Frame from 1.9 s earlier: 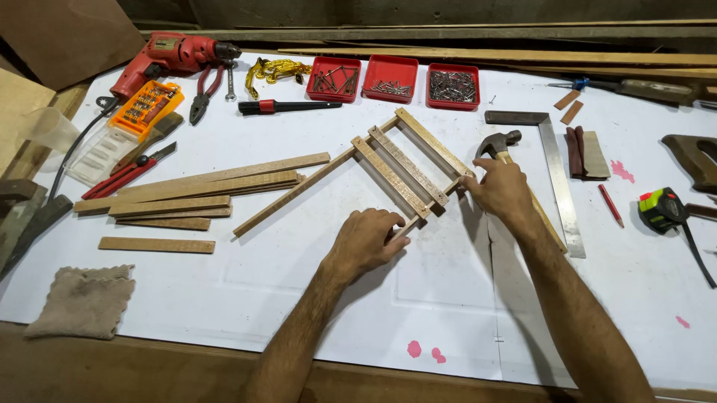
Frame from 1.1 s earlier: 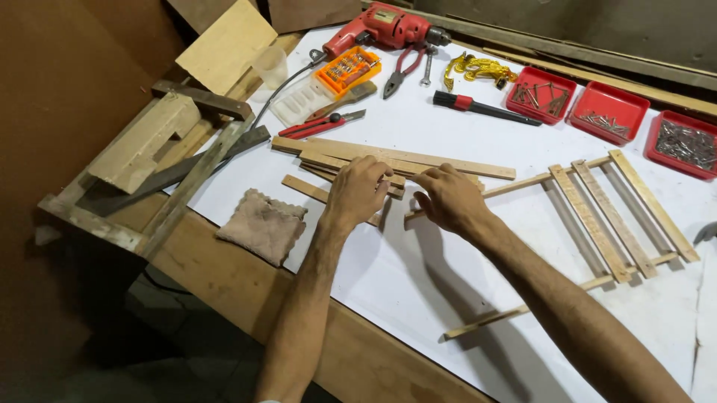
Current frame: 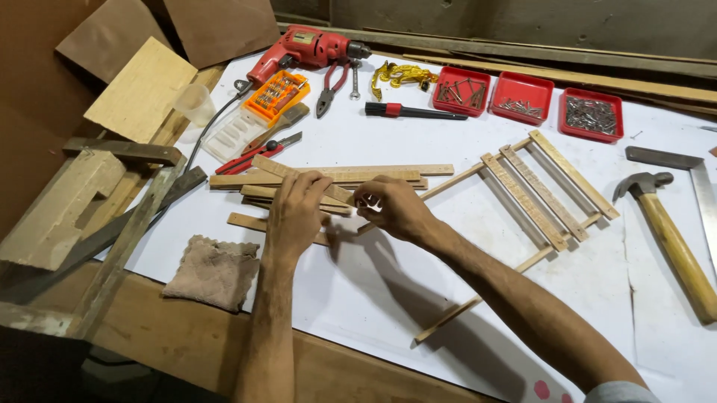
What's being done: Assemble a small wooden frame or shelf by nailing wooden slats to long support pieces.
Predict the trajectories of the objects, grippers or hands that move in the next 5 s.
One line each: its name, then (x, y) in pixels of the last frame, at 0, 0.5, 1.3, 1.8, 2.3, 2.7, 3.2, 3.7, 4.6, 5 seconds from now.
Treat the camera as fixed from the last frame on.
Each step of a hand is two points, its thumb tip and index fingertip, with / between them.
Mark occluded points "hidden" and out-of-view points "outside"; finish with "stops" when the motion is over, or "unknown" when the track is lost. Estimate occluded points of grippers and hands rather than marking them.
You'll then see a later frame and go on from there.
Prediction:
short wooden slat: (305, 181) (475, 200) (500, 214) (497, 212) (497, 212) (497, 212) (504, 223) (513, 222) stops
left hand: (320, 195)/(328, 183) (482, 235)/(503, 223) (503, 215)/(492, 194) (497, 199)/(472, 171) (492, 199)/(470, 174) (492, 199)/(469, 174) (497, 203)/(483, 190) (528, 257)/(482, 188) stops
right hand: (360, 210)/(355, 200) (501, 254)/(504, 232) (518, 257)/(525, 249) (518, 256)/(524, 249) (518, 255)/(525, 247) (519, 255)/(525, 244) (561, 258)/(554, 252) (556, 279)/(556, 264) (557, 284)/(557, 267) (557, 276)/(556, 264)

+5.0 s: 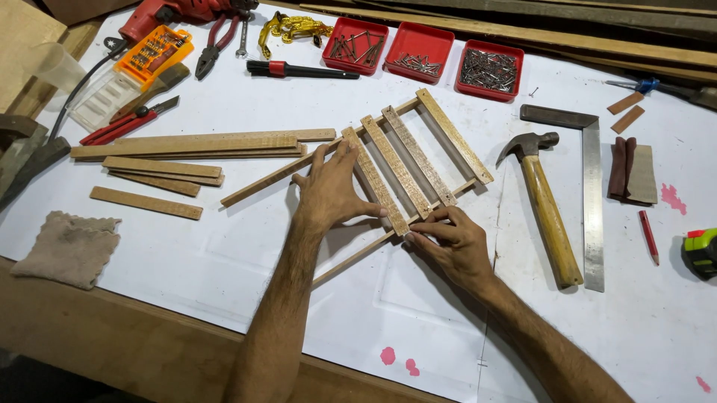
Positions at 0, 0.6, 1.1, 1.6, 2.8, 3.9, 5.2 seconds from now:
right hand: (412, 238)/(413, 226) (415, 237)/(414, 226) (414, 238)/(414, 227) (413, 239)/(412, 227) (416, 238)/(415, 226) (467, 176)/(470, 160) (405, 247)/(411, 234)

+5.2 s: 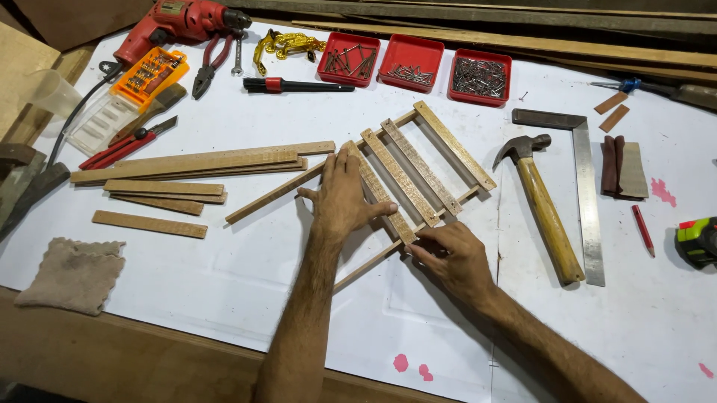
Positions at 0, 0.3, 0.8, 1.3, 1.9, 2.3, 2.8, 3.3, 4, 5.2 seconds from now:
left hand: (398, 213)/(352, 156) (400, 214)/(352, 154) (399, 212)/(350, 155) (400, 212)/(351, 152) (402, 212)/(352, 151) (400, 208)/(372, 179) (384, 200)/(373, 197) (413, 223)/(402, 214) (476, 83)/(477, 71) (483, 75)/(479, 66)
right hand: (412, 251)/(417, 238) (413, 250)/(417, 238) (414, 249)/(417, 237) (419, 246)/(427, 230) (416, 247)/(420, 233) (419, 249)/(423, 223) (440, 248)/(439, 225) (436, 217)/(438, 203) (487, 89)/(488, 79) (494, 68)/(493, 70)

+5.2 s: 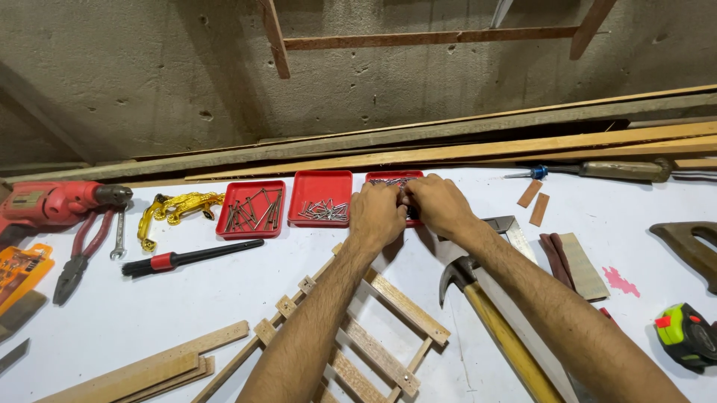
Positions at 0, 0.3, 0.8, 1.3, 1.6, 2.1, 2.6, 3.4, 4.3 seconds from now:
claw hammer with wooden handle: (504, 336) (504, 336) (504, 336) (504, 336) (504, 336) (511, 327) (368, 397) (357, 399) (331, 383)
small metal nail: hidden hidden (409, 193) (464, 247) (463, 295) (279, 315) (272, 316) stops
left hand: (404, 208)/(398, 199) (406, 207)/(398, 199) (413, 210)/(405, 201) (465, 264)/(462, 249) (465, 317)/(460, 306) (272, 336)/(269, 328) (262, 331)/(258, 326) (271, 331)/(267, 329) (268, 333)/(265, 330)
right hand: (414, 199)/(413, 201) (415, 200)/(415, 197) (414, 193)/(415, 189) (476, 238)/(466, 242) (478, 313)/(495, 304) (490, 317)/(495, 310) (351, 392)/(344, 398) (331, 395)/(329, 397) (290, 375)/(294, 361)

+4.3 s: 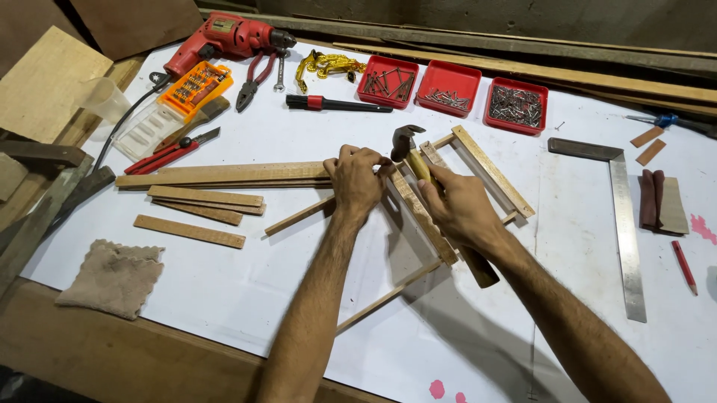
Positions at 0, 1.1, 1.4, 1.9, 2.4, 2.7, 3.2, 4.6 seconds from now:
claw hammer with wooden handle: (440, 204) (431, 205) (427, 205) (425, 202) (432, 207) (479, 211) (553, 229) (573, 227)
left hand: (390, 167)/(387, 165) (401, 182)/(374, 151) (398, 183)/(372, 152) (396, 180)/(369, 152) (398, 183)/(372, 155) (398, 184)/(376, 159) (457, 208)/(449, 190) (525, 105)/(522, 94)
right hand: (422, 180)/(419, 178) (413, 185)/(411, 176) (408, 188)/(409, 176) (409, 187)/(411, 182) (410, 188)/(417, 192) (461, 199)/(467, 176) (533, 221)/(551, 202) (529, 114)/(528, 97)

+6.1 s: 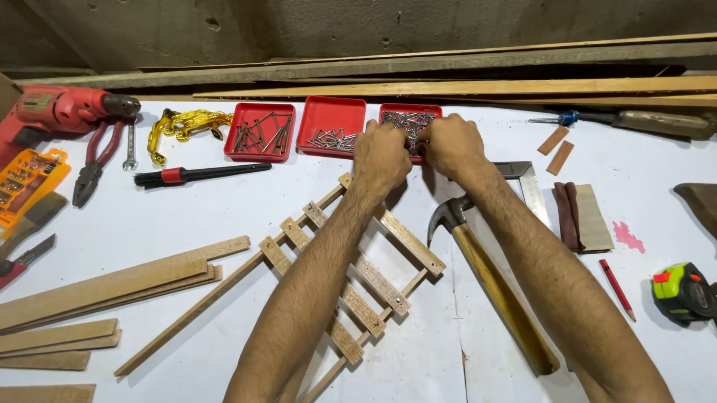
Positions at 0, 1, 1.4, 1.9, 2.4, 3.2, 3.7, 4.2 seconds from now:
claw hammer with wooden handle: (492, 282) (492, 282) (490, 278) (499, 314) (455, 400) outside outside outside
small metal nail: hidden (428, 158) (391, 231) (356, 322) (365, 324) (368, 323) (367, 334) (364, 334)
left hand: (399, 152)/(399, 143) (433, 160)/(425, 152) (394, 235)/(391, 225) (353, 324)/(351, 316) (363, 336)/(361, 323) (367, 338)/(365, 324) (369, 346)/(364, 330) (365, 350)/(362, 336)
right hand: (425, 148)/(418, 143) (430, 149)/(433, 150) (454, 240)/(485, 225) (470, 254)/(467, 255) (419, 342)/(417, 344) (405, 385)/(404, 352) outside/(405, 377) outside/(409, 370)

